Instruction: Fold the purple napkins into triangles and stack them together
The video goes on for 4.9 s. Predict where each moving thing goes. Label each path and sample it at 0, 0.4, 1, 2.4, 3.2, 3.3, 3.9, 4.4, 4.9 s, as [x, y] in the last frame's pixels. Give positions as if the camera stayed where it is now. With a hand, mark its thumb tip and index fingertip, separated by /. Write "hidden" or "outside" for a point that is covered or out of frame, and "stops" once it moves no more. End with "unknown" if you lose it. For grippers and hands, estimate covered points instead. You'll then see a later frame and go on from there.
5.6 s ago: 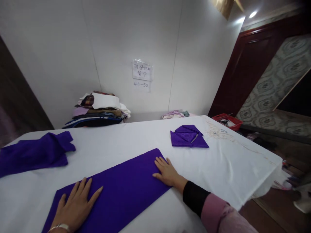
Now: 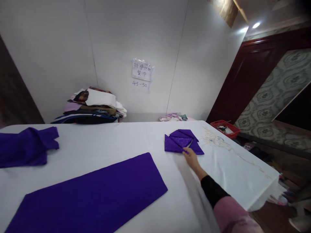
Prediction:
purple cloth napkin: [100, 197] [100, 197] [100, 197] [126, 187] [134, 187] [134, 185] [137, 185] stops
right hand: [184, 153]/[182, 149] outside/[92, 215] [167, 192]/[167, 178] [142, 198]/[143, 185] [157, 191]/[153, 175] [157, 191]/[155, 174] [156, 176]/[156, 163] [157, 176]/[154, 164] [170, 188]/[165, 182]

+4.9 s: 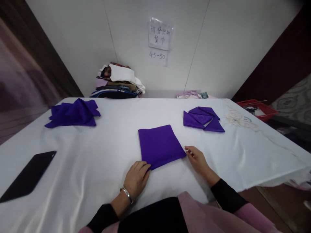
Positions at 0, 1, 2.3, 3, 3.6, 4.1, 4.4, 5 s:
left hand: [149, 170]/[152, 166] [157, 169]/[156, 155] [161, 176]/[156, 155] unknown
right hand: [188, 153]/[184, 148] [154, 166]/[149, 150] [147, 168]/[143, 153] [165, 162]/[162, 147] [189, 148]/[188, 140] [184, 157]/[180, 154] [186, 149]/[181, 148] [186, 155]/[179, 150]

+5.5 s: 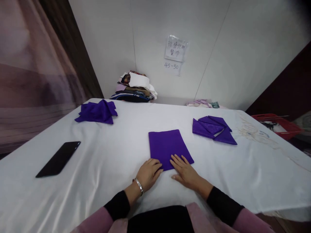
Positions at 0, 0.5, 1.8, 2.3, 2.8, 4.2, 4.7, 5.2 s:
purple cloth napkin: [169, 148] [169, 148] [169, 149] [165, 148] [161, 153] [158, 154] [152, 155] [151, 155]
left hand: [161, 169]/[163, 166] [163, 167]/[163, 154] [163, 167]/[163, 155] [146, 157]/[147, 162] [152, 167]/[154, 160] [159, 161]/[161, 162] [139, 178]/[138, 161] [133, 180]/[135, 165]
right hand: [172, 177]/[169, 161] [159, 167]/[154, 152] [174, 132]/[172, 128] [177, 137]/[177, 136] [180, 155]/[181, 147] [162, 147]/[165, 147] [156, 142]/[155, 142] [154, 141]/[152, 137]

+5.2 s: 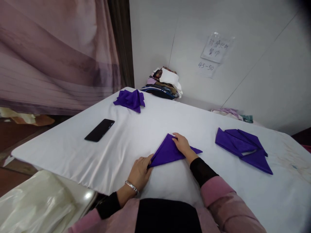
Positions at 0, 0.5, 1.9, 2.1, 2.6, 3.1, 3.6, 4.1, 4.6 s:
left hand: [150, 167]/[154, 155] [149, 167]/[149, 168] [176, 152]/[173, 140] [175, 153]/[171, 141] [176, 152]/[171, 141] [174, 152]/[173, 140] [157, 153]/[157, 144] [151, 172]/[150, 168] [147, 167]/[148, 168]
right hand: [173, 138]/[172, 134] [172, 139]/[171, 134] [173, 137]/[172, 132] [173, 137]/[173, 131] [203, 135]/[202, 132] [167, 149]/[167, 137] [168, 150]/[168, 139] [169, 150]/[169, 139] [169, 147]/[169, 137]

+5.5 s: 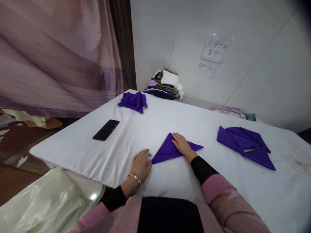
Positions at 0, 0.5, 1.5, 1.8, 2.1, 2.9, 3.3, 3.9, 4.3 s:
purple cloth napkin: [172, 149] [172, 149] [172, 149] [172, 149] [172, 149] [172, 149] [174, 150] [174, 150] [178, 155]
left hand: [149, 162]/[152, 156] [178, 159]/[172, 145] [178, 160]/[172, 146] [179, 161]/[173, 145] [163, 163]/[160, 148] [153, 166]/[155, 164] [155, 157]/[168, 156] [164, 155]/[170, 157] [175, 157]/[174, 161]
right hand: [173, 140]/[172, 135] [172, 139]/[171, 134] [195, 136]/[197, 131] [173, 152]/[172, 141] [172, 155]/[171, 143] [173, 156]/[171, 144] [176, 160]/[172, 145] [177, 170]/[172, 151] [181, 165]/[178, 159]

